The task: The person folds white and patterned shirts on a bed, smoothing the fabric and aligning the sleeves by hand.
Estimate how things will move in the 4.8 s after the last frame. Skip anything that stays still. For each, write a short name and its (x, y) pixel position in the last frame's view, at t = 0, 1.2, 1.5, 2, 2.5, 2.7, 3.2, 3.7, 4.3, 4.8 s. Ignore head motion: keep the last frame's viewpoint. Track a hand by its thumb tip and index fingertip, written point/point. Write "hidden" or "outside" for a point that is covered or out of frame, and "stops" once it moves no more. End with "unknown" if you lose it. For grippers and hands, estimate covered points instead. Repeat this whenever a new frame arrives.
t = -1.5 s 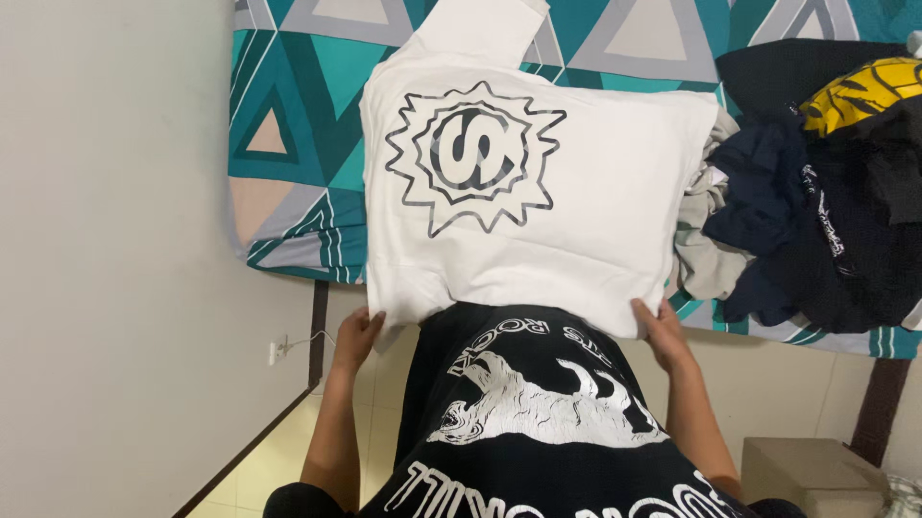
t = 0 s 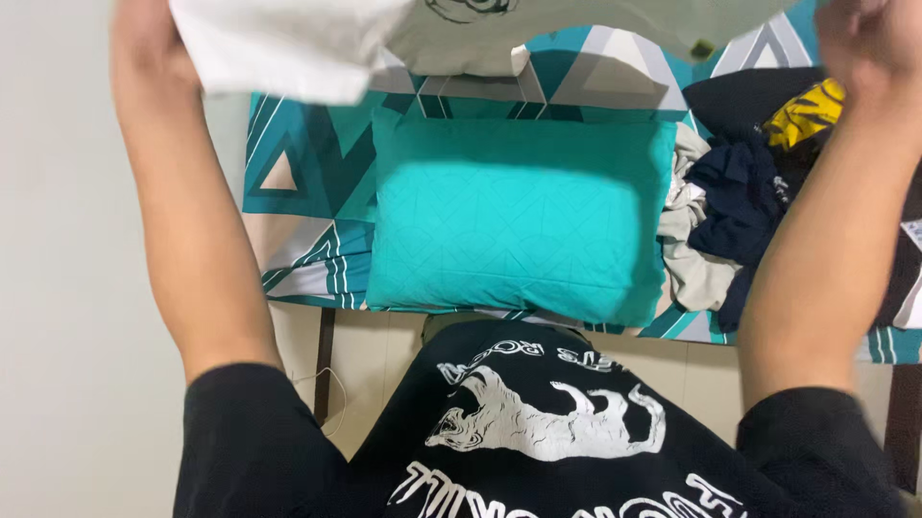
white T-shirt with black sunburst logo: (490, 20) (506, 182) (505, 196) (540, 218) (533, 199) (534, 204) (531, 212) (530, 198) (522, 194) (521, 194)
left hand: outside (304, 286)/(327, 280) (276, 288)/(302, 279) (370, 335)/(373, 342) (412, 309)/(407, 306) (395, 313)/(402, 316) (371, 299)/(391, 301) (336, 257)/(356, 249) (342, 194)/(357, 186) (367, 240)/(359, 237)
right hand: outside (735, 244)/(736, 232) (756, 255)/(752, 246) (714, 307)/(722, 295) (667, 300)/(674, 292) (681, 304)/(697, 304) (705, 335)/(700, 308) (712, 309)/(713, 277) (674, 224)/(687, 210) (670, 251)/(665, 247)

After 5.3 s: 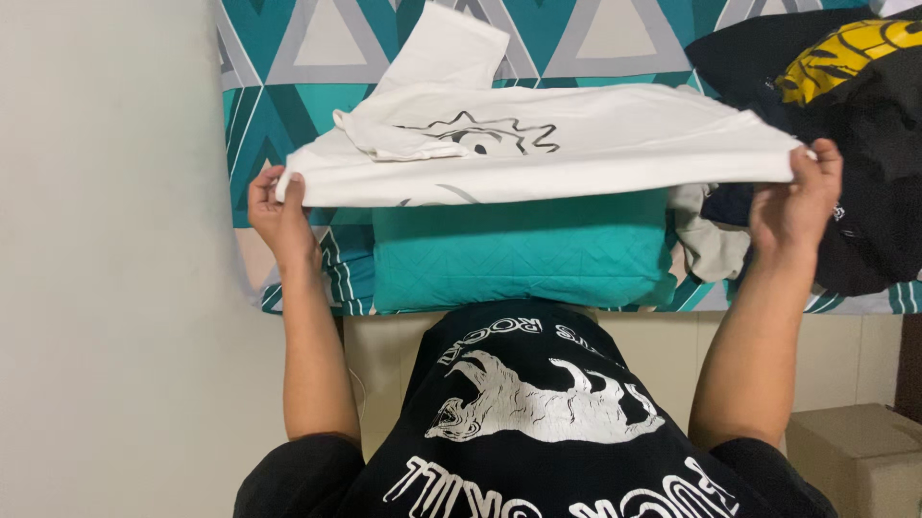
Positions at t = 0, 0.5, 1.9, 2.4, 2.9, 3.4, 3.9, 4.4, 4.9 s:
white T-shirt with black sunburst logo: (526, 141) (530, 184) (532, 185) (529, 180) (529, 180) (528, 178) (523, 177) stops
left hand: (299, 178)/(283, 171) (378, 268)/(368, 263) (379, 268)/(366, 257) (403, 242)/(378, 224) (393, 237)/(371, 216) (372, 227)/(360, 226) (377, 217)/(377, 216) (426, 234)/(412, 207) (438, 247)/(433, 218)
right hand: (797, 155)/(818, 142) (699, 258)/(709, 251) (659, 244)/(677, 233) (441, 235)/(428, 216) (449, 172)/(447, 165) (457, 275)/(451, 277) (467, 253)/(454, 256) (470, 268)/(453, 247) (581, 246)/(588, 210)

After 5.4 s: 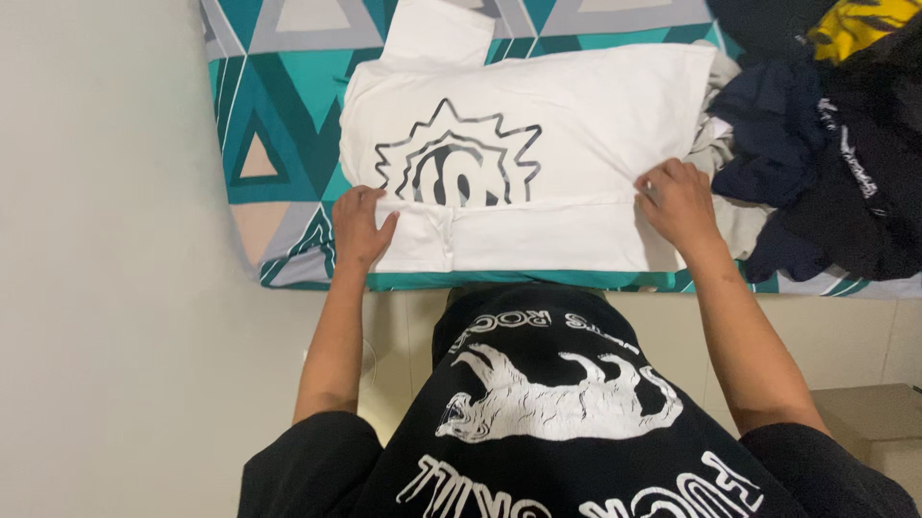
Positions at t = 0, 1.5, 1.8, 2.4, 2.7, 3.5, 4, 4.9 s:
white T-shirt with black sunburst logo: (521, 161) (533, 160) (544, 141) (545, 132) (542, 135) (554, 147) (536, 153) (551, 155)
left hand: (395, 214)/(380, 192) (372, 224)/(361, 224) (387, 222)/(384, 222) (404, 230)/(401, 227) (398, 229)/(377, 213) (398, 180)/(387, 169) (377, 195)/(378, 195) (398, 223)/(380, 198)
right hand: (635, 200)/(636, 187) (563, 200)/(554, 197) (467, 221)/(477, 218) (480, 212)/(488, 197) (479, 215)/(489, 181) (506, 182)/(516, 176) (680, 181)/(694, 163) (714, 195)/(717, 194)

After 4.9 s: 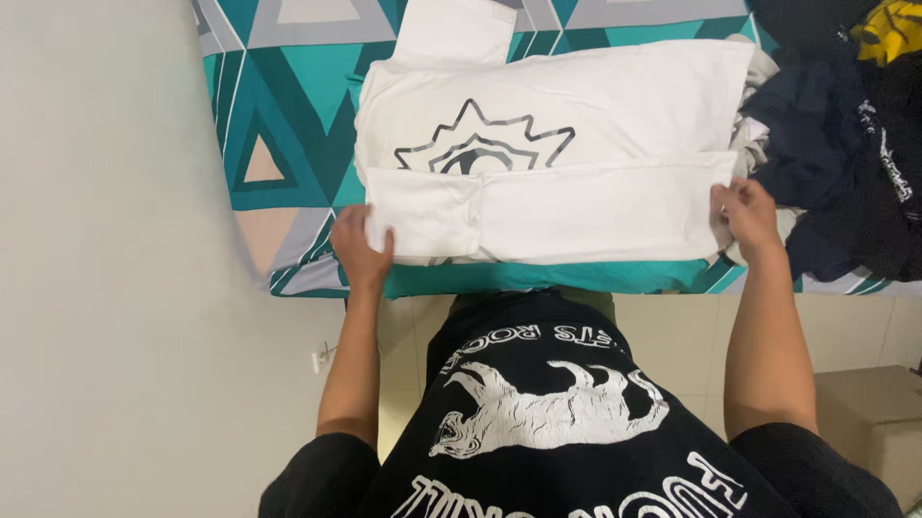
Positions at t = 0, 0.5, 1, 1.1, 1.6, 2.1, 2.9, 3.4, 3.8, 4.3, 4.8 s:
white T-shirt with black sunburst logo: (545, 155) (547, 140) (550, 126) (550, 128) (547, 128) (542, 143) (542, 143) (542, 143) (542, 143) (542, 143) (550, 136)
left hand: (389, 231)/(369, 207) (381, 226)/(368, 228) (360, 217)/(360, 222) (359, 217)/(361, 224) (371, 222)/(370, 225) (437, 216)/(428, 186) (523, 244)/(543, 228) (494, 243)/(518, 233) (465, 249)/(489, 238) (416, 242)/(431, 226) (377, 241)/(379, 217)
right hand: (714, 188)/(717, 185) (717, 202)/(708, 209) (747, 190)/(739, 186) (749, 189)/(739, 183) (719, 191)/(712, 198) (684, 177)/(714, 146) (562, 244)/(552, 210) (662, 228)/(662, 198) (697, 231)/(699, 206) (714, 222)/(707, 211) (523, 207)/(516, 205)

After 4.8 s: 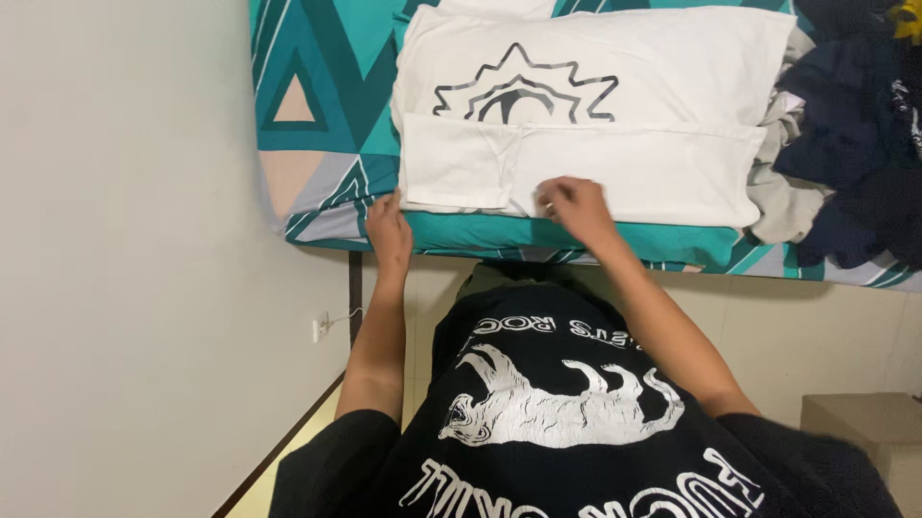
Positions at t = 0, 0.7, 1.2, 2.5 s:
white T-shirt with black sunburst logo: (583, 115) (577, 108) (573, 114) (548, 131)
left hand: (398, 213)/(402, 189) (405, 203)/(402, 207) (410, 208)/(392, 199) (478, 195)/(464, 158)
right hand: (551, 184)/(543, 183) (501, 192)/(508, 203) (512, 196)/(519, 198) (693, 175)/(720, 144)

